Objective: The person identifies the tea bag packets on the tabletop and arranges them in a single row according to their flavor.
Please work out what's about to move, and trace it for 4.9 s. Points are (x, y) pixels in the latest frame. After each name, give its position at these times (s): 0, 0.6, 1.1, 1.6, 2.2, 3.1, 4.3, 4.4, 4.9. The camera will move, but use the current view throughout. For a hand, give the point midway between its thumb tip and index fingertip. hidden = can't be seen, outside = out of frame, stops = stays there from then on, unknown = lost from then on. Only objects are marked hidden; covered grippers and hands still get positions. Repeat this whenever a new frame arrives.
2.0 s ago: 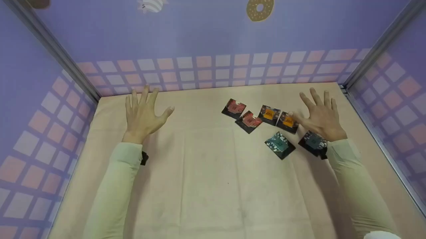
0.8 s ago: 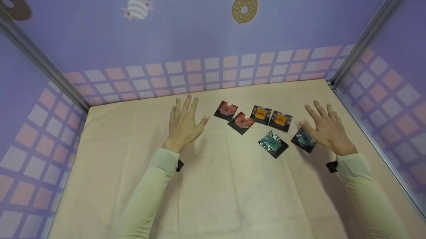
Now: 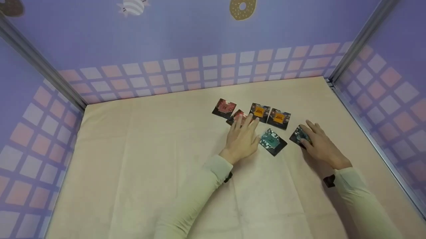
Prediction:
teal tea bag packet: (272, 142) (272, 142) (271, 142) (266, 143) (259, 147) (234, 153) (167, 162) (161, 163) (144, 166)
left hand: (256, 124) (277, 140) (275, 144) (270, 146) (262, 150) (237, 156) (169, 166) (165, 166) (147, 166)

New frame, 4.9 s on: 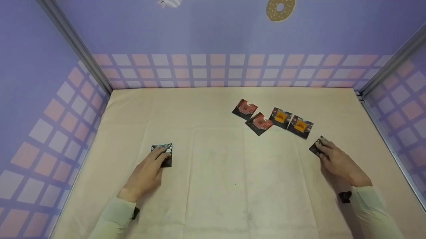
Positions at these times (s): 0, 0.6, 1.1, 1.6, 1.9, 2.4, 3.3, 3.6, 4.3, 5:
teal tea bag packet: (324, 148) (323, 148) (316, 149) (310, 152) (301, 154) (283, 155) (246, 154) (234, 154) (207, 154) (191, 156)
right hand: (315, 146) (315, 147) (308, 148) (302, 151) (294, 154) (276, 154) (239, 155) (227, 155) (200, 156) (186, 158)

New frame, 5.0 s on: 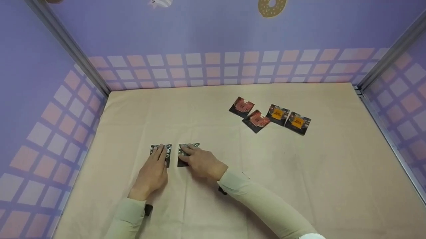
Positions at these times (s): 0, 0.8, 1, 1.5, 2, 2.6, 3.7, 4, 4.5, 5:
teal tea bag packet: (188, 155) (180, 155) stops
right hand: (183, 157) (174, 157) (175, 156) (183, 154) (208, 148) (245, 136) (288, 119) stops

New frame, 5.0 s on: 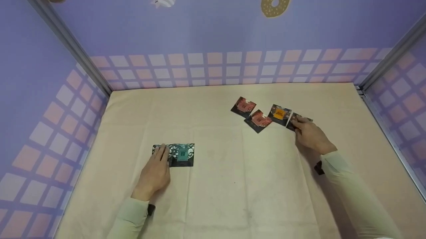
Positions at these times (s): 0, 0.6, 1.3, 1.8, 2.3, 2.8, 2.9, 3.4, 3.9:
orange tea bag packet: (300, 124) (298, 130) (291, 138) (284, 141) (273, 143) (263, 146) (260, 147) (246, 150) (231, 153)
right hand: (291, 122) (289, 128) (283, 137) (275, 140) (266, 143) (255, 146) (253, 147) (239, 151) (224, 154)

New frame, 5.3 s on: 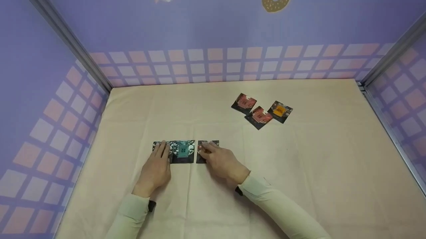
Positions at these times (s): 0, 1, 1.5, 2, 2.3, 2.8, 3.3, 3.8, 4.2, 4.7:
right hand: (202, 152) (198, 152) (207, 145) (225, 135) (234, 129) (251, 118) (261, 112) (272, 107) stops

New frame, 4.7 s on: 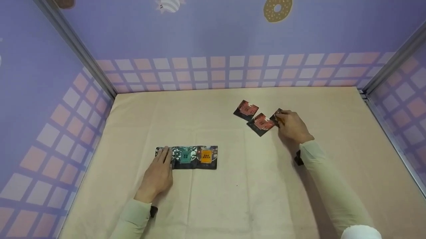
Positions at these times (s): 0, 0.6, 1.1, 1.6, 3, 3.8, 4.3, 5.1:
orange tea bag packet: (282, 119) (287, 123) (289, 126) (286, 132) (269, 148) (256, 153) (247, 156) (234, 158)
right hand: (275, 115) (280, 119) (283, 123) (281, 129) (261, 146) (249, 152) (240, 154) (227, 157)

